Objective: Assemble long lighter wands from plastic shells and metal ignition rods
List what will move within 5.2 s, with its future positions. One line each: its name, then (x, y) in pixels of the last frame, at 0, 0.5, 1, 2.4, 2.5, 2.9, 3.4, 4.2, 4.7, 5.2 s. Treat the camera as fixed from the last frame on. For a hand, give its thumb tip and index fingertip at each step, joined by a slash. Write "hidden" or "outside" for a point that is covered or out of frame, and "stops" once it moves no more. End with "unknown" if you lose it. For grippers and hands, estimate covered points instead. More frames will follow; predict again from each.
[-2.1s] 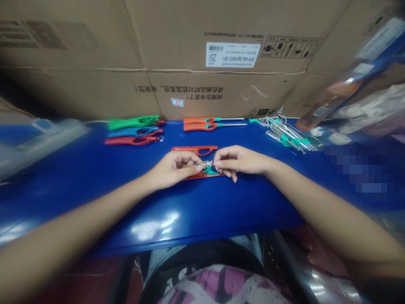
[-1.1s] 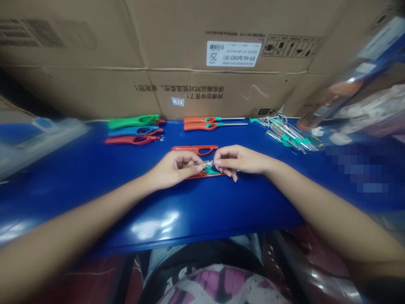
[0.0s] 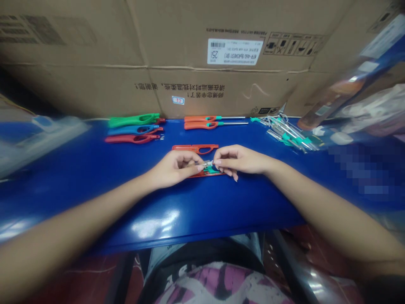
small clear fuel tank with metal valve: (205, 165) (205, 165) (205, 164) (205, 162) (204, 163) (204, 163) (205, 162) (199, 169) (198, 172) (198, 173)
left hand: (208, 170)/(206, 169) (208, 170)/(206, 169) (207, 171)/(205, 170) (208, 169)/(203, 166) (208, 169)/(203, 166) (209, 169)/(202, 168) (208, 167)/(203, 166) (196, 173)/(198, 171) stops
right hand: (212, 165)/(218, 168) (212, 163)/(218, 168) (211, 164)/(217, 169) (210, 160)/(214, 163) (210, 160)/(214, 164) (208, 162)/(214, 164) (209, 159)/(215, 165) (214, 150)/(214, 160) (212, 150)/(214, 160) (212, 169)/(209, 167)

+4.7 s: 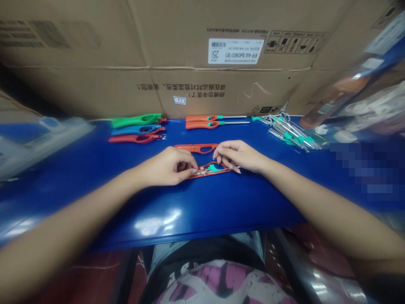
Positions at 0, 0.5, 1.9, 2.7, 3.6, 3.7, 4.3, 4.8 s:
left hand: (195, 172)/(198, 173) (195, 173)/(199, 173) (200, 177)/(198, 175) (198, 176)/(206, 171) (198, 177)/(202, 169) (197, 175)/(201, 167) (191, 168)/(197, 163) (188, 155)/(192, 154)
right hand: (214, 149)/(215, 159) (213, 168)/(211, 167) (207, 171)/(209, 169) (223, 170)/(221, 173) (227, 171)/(214, 164) (228, 170)/(210, 161) (230, 167)/(213, 160) (224, 152)/(210, 151)

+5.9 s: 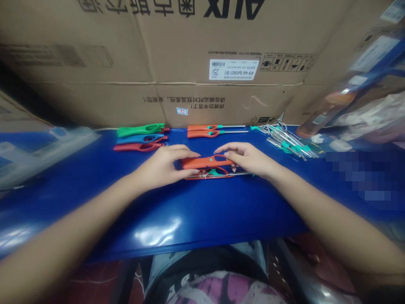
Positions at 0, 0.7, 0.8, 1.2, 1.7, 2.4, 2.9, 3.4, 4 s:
orange lighter shell with teal trigger and metal rod: (209, 175) (206, 175) (206, 175) (207, 176) (207, 176) (207, 175) (207, 173) (208, 170) (208, 162)
orange lighter cover half: (206, 162) (204, 170) (204, 171) (204, 172) (204, 173) (204, 173) (206, 171) (207, 168) (206, 160)
left hand: (197, 171)/(201, 159) (195, 178)/(200, 171) (195, 179)/(199, 172) (195, 179)/(200, 171) (195, 180)/(199, 172) (194, 179)/(199, 172) (199, 177)/(199, 171) (202, 173)/(199, 174) (202, 159)/(198, 172)
right hand: (222, 155)/(215, 154) (215, 176)/(210, 167) (215, 177)/(209, 168) (214, 178)/(210, 170) (215, 178)/(210, 170) (214, 179)/(209, 169) (216, 177)/(209, 168) (216, 173)/(212, 171) (219, 163)/(214, 158)

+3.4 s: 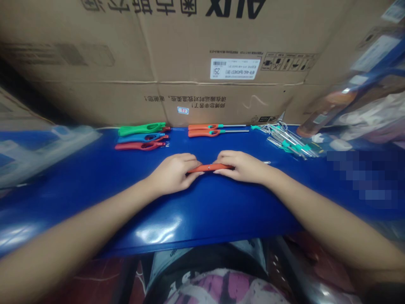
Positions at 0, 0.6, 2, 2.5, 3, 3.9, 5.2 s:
orange lighter shell with teal trigger and metal rod: (209, 169) (209, 161) (208, 169) (208, 166) (201, 154) (205, 160) (206, 161)
orange lighter cover half: (208, 167) (208, 159) (207, 167) (206, 165) (198, 153) (203, 159) (204, 160)
left hand: (203, 172)/(200, 173) (203, 158)/(199, 170) (205, 175)/(208, 173) (200, 172)/(202, 169) (188, 160)/(191, 155) (195, 167)/(198, 159) (197, 167)/(204, 158)
right hand: (217, 172)/(213, 170) (220, 162)/(215, 157) (217, 170)/(212, 167) (218, 168)/(221, 167) (237, 151)/(236, 153) (224, 161)/(223, 159) (226, 160)/(224, 159)

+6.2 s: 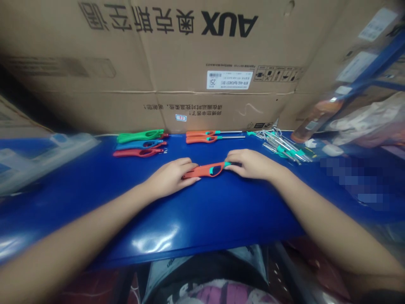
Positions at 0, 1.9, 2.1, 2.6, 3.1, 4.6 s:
orange lighter shell with teal trigger and metal rod: (208, 171) (210, 170) (213, 170) (210, 172) (208, 175) (222, 176)
orange lighter cover half: (205, 171) (207, 169) (210, 169) (207, 171) (206, 175) (220, 176)
black and yellow screwdriver: hidden hidden (269, 122) (189, 153) (180, 152) (231, 155)
left hand: (199, 178)/(200, 169) (198, 175)/(198, 168) (198, 176)/(201, 168) (200, 180)/(203, 173) (200, 184)/(206, 173) (207, 178)/(208, 178)

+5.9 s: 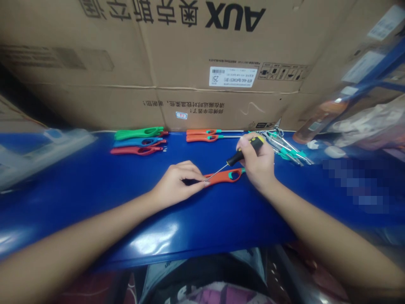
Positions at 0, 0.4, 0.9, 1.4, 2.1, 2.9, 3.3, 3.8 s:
black and yellow screwdriver: (234, 160) (233, 163) (233, 153) (233, 153) (227, 159) (223, 162) (223, 162) (218, 161)
left hand: (209, 184)/(210, 183) (210, 184)/(210, 185) (212, 186)/(211, 184) (210, 190)/(215, 171) (210, 193)/(216, 176) (210, 192)/(215, 175) (210, 192)/(215, 177) (210, 192)/(214, 181)
right hand: (239, 138)/(239, 149) (224, 159)/(238, 134) (227, 161)/(240, 128) (228, 156)/(240, 125) (220, 167)/(232, 136) (217, 169)/(228, 140) (217, 170)/(228, 140) (216, 171)/(218, 138)

